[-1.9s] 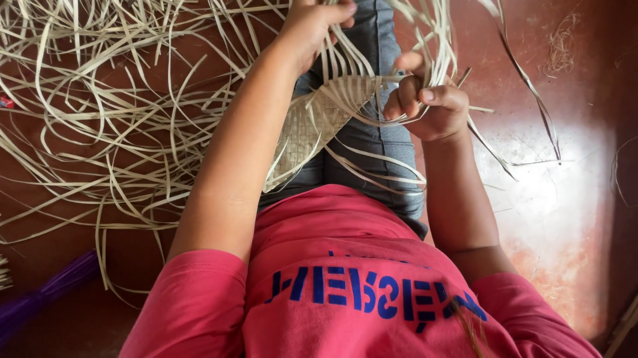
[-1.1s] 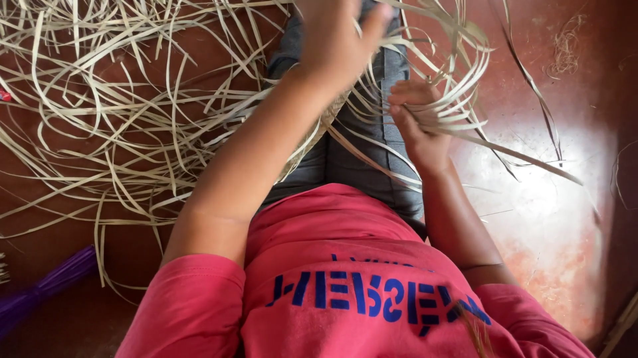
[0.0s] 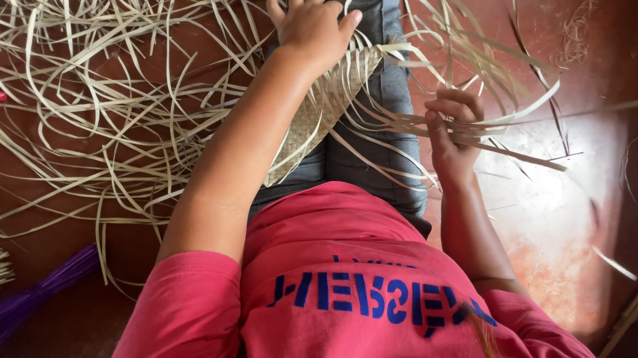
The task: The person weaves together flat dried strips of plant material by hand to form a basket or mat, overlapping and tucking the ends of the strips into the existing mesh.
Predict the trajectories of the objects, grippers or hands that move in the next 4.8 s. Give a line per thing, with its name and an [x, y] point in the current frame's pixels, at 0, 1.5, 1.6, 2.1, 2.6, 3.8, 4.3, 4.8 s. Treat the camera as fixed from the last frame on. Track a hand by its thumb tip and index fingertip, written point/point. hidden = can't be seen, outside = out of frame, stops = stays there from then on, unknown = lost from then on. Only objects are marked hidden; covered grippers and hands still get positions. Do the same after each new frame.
partly woven straw mat with loose strips: [319, 107] [308, 93] [312, 79] [316, 119] [316, 129] stops
left hand: [358, 12]/[342, 12] [358, 162]/[394, 152] [372, 144]/[393, 145] [366, 57]/[366, 67] [371, 70]/[365, 81] [370, 74]/[371, 87] [372, 78]/[373, 88] [375, 78]/[376, 89]
right hand: [434, 109]/[428, 106] [383, 112]/[385, 106] [379, 130]/[383, 129] [364, 154]/[366, 154] [394, 88]/[406, 63] [394, 73]/[397, 77] [386, 70]/[389, 77] [392, 95]/[417, 69]

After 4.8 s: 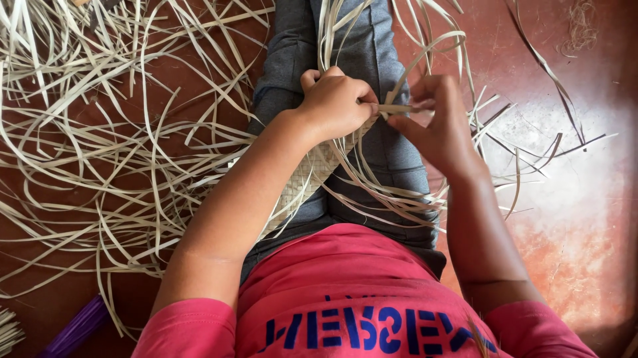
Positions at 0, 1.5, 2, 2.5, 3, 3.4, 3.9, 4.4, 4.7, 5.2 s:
left hand: [374, 106]/[376, 115] [386, 106]/[369, 118] [380, 108]/[377, 116] [378, 107]/[379, 115] [383, 106]/[367, 119] [381, 97]/[376, 107] [388, 97]/[374, 107] [389, 99]/[379, 105] [390, 90]/[374, 101] [391, 101]/[381, 109]
right hand: [393, 121]/[417, 96] [386, 94]/[380, 94] [391, 120]/[388, 118] [390, 99]/[394, 96] [375, 73]/[383, 50] [391, 130]/[393, 135] [391, 106]/[392, 117] [393, 99]/[395, 114] [396, 97]/[396, 108] [399, 114]/[404, 98]

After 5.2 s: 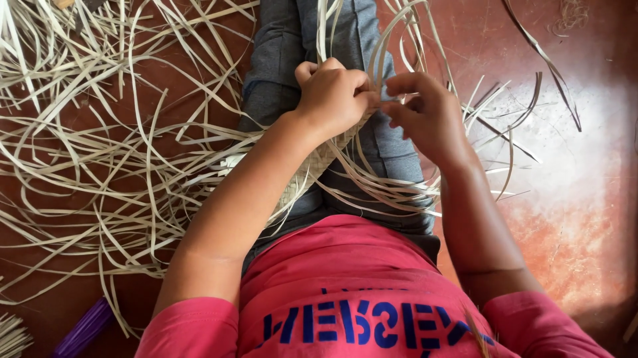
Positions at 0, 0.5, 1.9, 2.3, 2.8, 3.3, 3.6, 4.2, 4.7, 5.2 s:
partly woven straw mat with loose strips: [318, 158] [313, 158] [305, 150] [304, 149] [309, 149] [309, 150] [310, 150] [312, 153] stops
left hand: [378, 96]/[368, 104] [371, 97]/[360, 113] [365, 78]/[341, 96] [359, 75]/[342, 94] [369, 94]/[357, 105] [374, 93]/[353, 102] [372, 91]/[371, 88] [371, 90]/[361, 94] [368, 85]/[360, 93] [359, 91]/[365, 92]
right hand: [386, 109]/[390, 92] [376, 102]/[381, 100] [391, 89]/[399, 85] [420, 160]/[414, 163] [381, 76]/[377, 80] [379, 91]/[384, 79] [371, 102]/[387, 76] [370, 95]/[390, 82] [369, 98]/[388, 84] [366, 103]/[388, 83]

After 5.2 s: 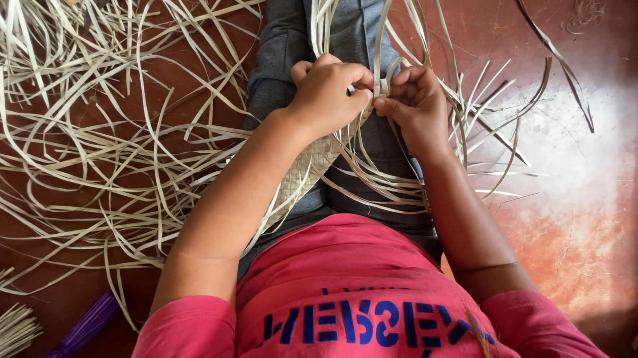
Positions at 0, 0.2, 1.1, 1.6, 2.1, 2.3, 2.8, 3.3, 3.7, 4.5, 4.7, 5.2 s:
partly woven straw mat with loose strips: [318, 155] [319, 153] [303, 148] [318, 159] stops
left hand: [367, 91]/[374, 91] [384, 96]/[379, 88] unknown

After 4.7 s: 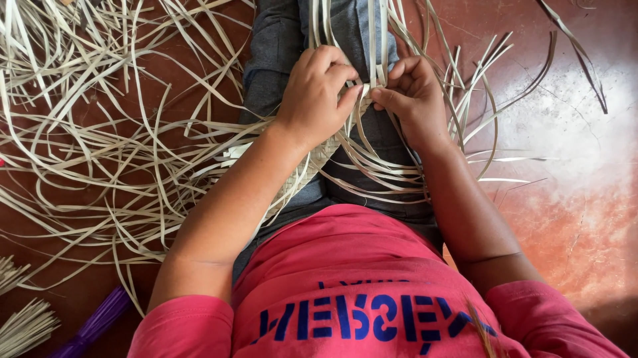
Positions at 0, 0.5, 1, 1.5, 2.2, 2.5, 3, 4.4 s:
left hand: [361, 84]/[352, 78] [362, 84]/[358, 79] [361, 81]/[353, 81] [361, 82]/[354, 70] [350, 99]/[353, 74] [350, 80]/[354, 77] [345, 75]/[351, 77] [352, 94]/[354, 94]
right hand: [373, 92]/[395, 77] [368, 95]/[394, 78] [367, 94]/[392, 79] [369, 93]/[394, 79] [369, 91]/[393, 77] [368, 94]/[393, 77] [362, 99]/[387, 78] [369, 91]/[393, 73]

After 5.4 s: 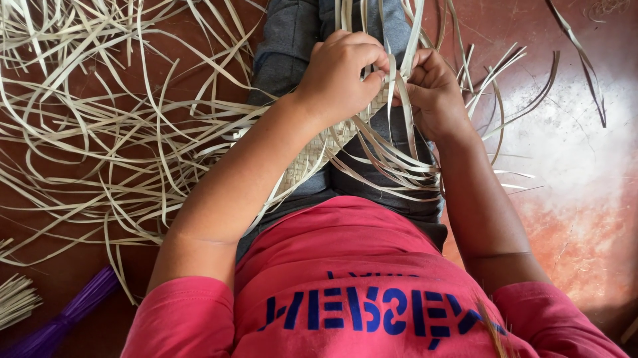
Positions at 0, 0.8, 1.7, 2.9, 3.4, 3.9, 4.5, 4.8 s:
partly woven straw mat with loose strips: [321, 145] [323, 154] [328, 151] [300, 125] [295, 124] [290, 127] [320, 150] [315, 142]
left hand: [382, 73]/[383, 75] [369, 98]/[370, 91] [373, 80]/[369, 81] [368, 94]/[392, 78] [377, 92]/[397, 71] [382, 94]/[393, 91] [362, 74]/[374, 53] [339, 95]/[327, 58]
right hand: [395, 85]/[408, 66] [394, 83]/[413, 67] [392, 84]/[417, 67] [398, 81]/[417, 65] [406, 84]/[419, 65] [405, 80]/[420, 63] [414, 65]/[421, 58] [411, 87]/[419, 78]

